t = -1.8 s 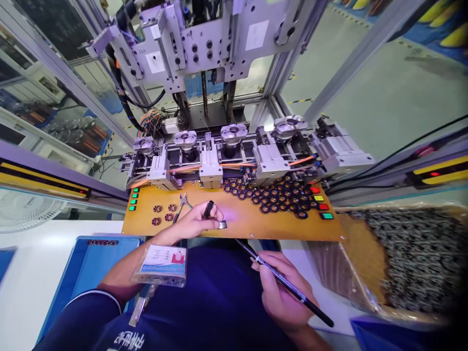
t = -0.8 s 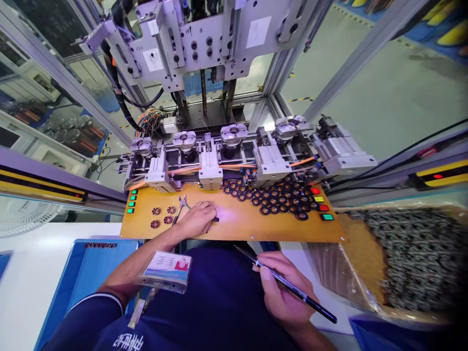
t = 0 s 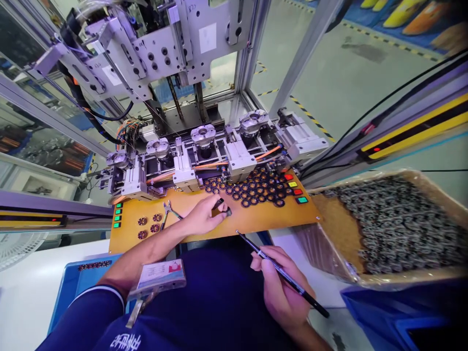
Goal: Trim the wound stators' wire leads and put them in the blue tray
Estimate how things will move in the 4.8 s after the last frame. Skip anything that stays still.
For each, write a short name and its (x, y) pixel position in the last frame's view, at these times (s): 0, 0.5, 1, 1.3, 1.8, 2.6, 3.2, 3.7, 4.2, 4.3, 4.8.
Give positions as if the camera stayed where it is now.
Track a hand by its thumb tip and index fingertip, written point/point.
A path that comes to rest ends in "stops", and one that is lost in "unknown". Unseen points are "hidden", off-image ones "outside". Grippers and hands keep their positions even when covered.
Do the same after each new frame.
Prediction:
black marker pen: (284, 275) (266, 276) (282, 281) (303, 293) (314, 296) (288, 284) (313, 289) (325, 290) (302, 283) stops
black pen cap: (218, 204) (204, 222) (214, 217) (230, 212) (228, 214) (225, 218) (234, 214) (260, 207) (240, 211) stops
black unwound stator core: (228, 212) (218, 238) (215, 224) (213, 218) (211, 210) stops
black unwound stator core: hidden hidden hidden hidden (244, 205) (237, 238) hidden hidden hidden hidden hidden
left hand: (225, 214)/(221, 212) (219, 241)/(207, 231) (213, 220)/(212, 223) (228, 215)/(227, 216) (247, 211)/(243, 213) (240, 237)/(225, 229) (233, 214)/(235, 217) (255, 208)/(256, 212) (249, 229)/(240, 221) (248, 231)/(240, 223) (250, 233)/(241, 225)
right hand: (263, 261)/(258, 249) (240, 261)/(240, 255) (255, 263)/(254, 257) (273, 268)/(273, 261) (287, 274)/(285, 267) (261, 265)/(260, 256) (283, 263)/(283, 256) (297, 265)/(297, 258) (275, 264)/(274, 255) (272, 262)/(272, 254) (272, 261)/(273, 253)

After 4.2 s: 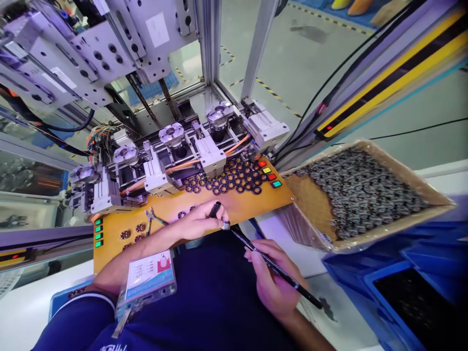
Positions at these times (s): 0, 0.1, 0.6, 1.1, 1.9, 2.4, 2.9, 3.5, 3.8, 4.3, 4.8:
black marker pen: (276, 268) (274, 268) (274, 266) (290, 270) (243, 247) (137, 271) (115, 291) (134, 264) (123, 271) (108, 234) (105, 232)
black pen cap: (215, 209) (215, 211) (215, 212) (231, 210) (135, 236) (77, 307) (87, 312) (106, 289) (96, 285) hidden hidden
black unwound stator core: (226, 226) (225, 227) (225, 230) (233, 205) stops
left hand: (225, 225)/(216, 219) (224, 228)/(216, 221) (225, 229)/(217, 222) (230, 213)/(229, 216) (139, 237)/(148, 235) (91, 301)/(94, 281) (97, 312)/(106, 291) (115, 286)/(121, 272) (104, 280)/(120, 266) (111, 236)/(107, 238) (108, 240)/(111, 244)
right hand: (253, 254)/(251, 246) (250, 253)/(248, 245) (250, 251)/(249, 244) (263, 254)/(263, 251) (222, 237)/(219, 235) (130, 275)/(120, 280) (110, 298)/(96, 308) (146, 255)/(141, 257) (132, 265)/(131, 265) (183, 240)/(184, 234) unknown

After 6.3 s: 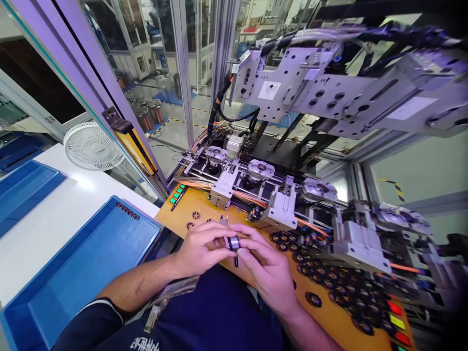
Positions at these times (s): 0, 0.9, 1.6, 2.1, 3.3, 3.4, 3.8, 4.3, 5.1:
black unwound stator core: (233, 243) (221, 146) (219, 149) hidden hidden hidden (217, 152) stops
black unwound stator core: (267, 260) (267, 260) (267, 260) (267, 260) (267, 260) (267, 260) (267, 260) (265, 259) (237, 244)
left hand: (237, 253)/(239, 235) (192, 218)/(187, 204) (196, 218)/(191, 205) (195, 217)/(191, 205) (217, 162)/(223, 153) (215, 163)/(221, 153) (219, 191)/(220, 167) (226, 237)/(231, 229) (236, 251)/(243, 235)
right hand: (237, 248)/(230, 247) (217, 152)/(216, 152) (218, 151)/(218, 156) (224, 157)/(216, 157) unknown

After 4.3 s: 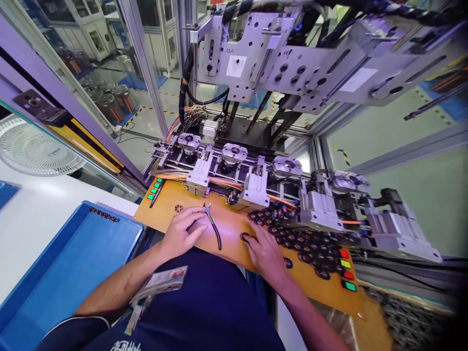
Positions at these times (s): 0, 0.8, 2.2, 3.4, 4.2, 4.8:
black unwound stator core: (245, 237) (215, 232) (238, 147) hidden (235, 149) (235, 149)
black unwound stator core: (268, 253) (268, 253) (268, 253) (268, 253) (267, 253) (222, 236)
left hand: (205, 226)/(209, 217) (214, 239)/(219, 223) (174, 209)/(171, 200) (234, 168)/(236, 152) (211, 237)/(218, 220) (228, 251)/(228, 229)
right hand: (246, 239)/(242, 237) (218, 235)/(212, 235) (238, 150)/(237, 154) (292, 243)/(291, 227) (268, 257)/(259, 255) (228, 246)/(221, 245)

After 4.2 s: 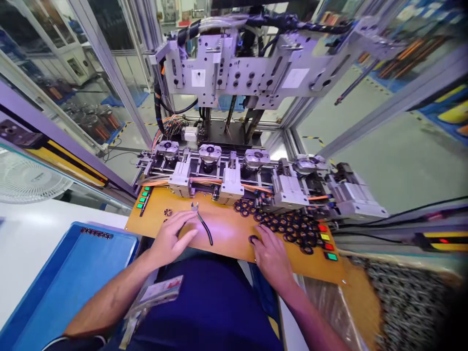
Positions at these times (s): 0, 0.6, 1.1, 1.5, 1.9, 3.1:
black unwound stator core: (254, 240) (204, 228) (264, 147) (261, 152) (259, 153) hidden
left hand: (195, 230)/(200, 214) (207, 238)/(207, 219) (150, 218)/(143, 208) (150, 210)/(144, 204) (153, 209)/(147, 204) (257, 169)/(263, 158)
right hand: (253, 242)/(246, 242) (207, 234)/(201, 234) (271, 149)/(265, 153) (266, 152)/(258, 155) (264, 153)/(257, 157) (310, 272)/(304, 257)

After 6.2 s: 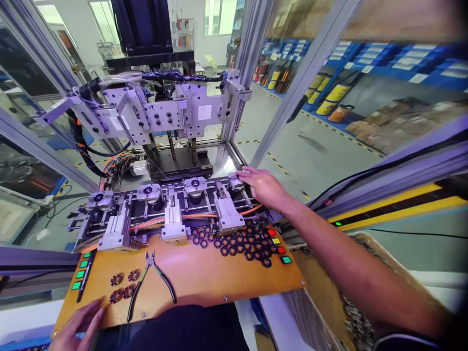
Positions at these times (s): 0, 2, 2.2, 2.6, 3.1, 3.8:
copper-wound stator: (116, 296) (116, 296) (113, 289) (86, 313) outside outside
left hand: (105, 315)/(102, 304) (123, 289)/(111, 276) (125, 285)/(108, 274) (101, 298)/(81, 293) outside outside

